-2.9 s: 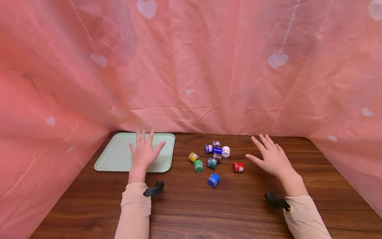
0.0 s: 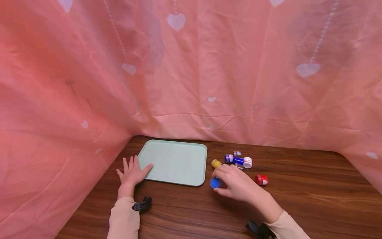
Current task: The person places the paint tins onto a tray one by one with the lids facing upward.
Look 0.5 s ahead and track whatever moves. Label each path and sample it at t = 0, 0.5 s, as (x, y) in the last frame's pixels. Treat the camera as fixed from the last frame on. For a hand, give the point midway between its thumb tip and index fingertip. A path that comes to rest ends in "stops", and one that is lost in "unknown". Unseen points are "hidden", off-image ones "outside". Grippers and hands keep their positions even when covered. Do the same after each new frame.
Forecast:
light blue paint tin: (215, 183) (200, 166)
right hand: (217, 184) (201, 168)

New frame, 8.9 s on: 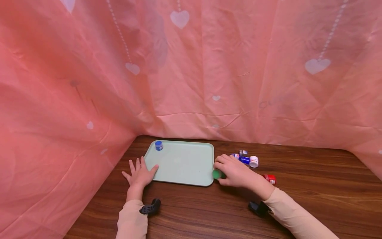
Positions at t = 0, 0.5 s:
green paint tin: (217, 174) (205, 166)
right hand: (219, 175) (207, 167)

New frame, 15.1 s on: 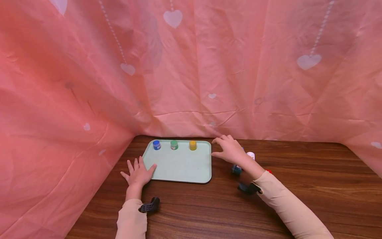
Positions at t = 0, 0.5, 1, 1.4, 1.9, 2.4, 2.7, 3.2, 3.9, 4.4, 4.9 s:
dark teal paint tin: (236, 170) (236, 170) (236, 170) (235, 168) (235, 169) (234, 168) (232, 167) (228, 164) (207, 159) (192, 156) (180, 155)
right hand: (215, 149) (225, 157) (234, 167) (237, 170) (237, 171) (238, 169) (237, 168) (232, 164) (210, 159) (196, 157) (183, 155)

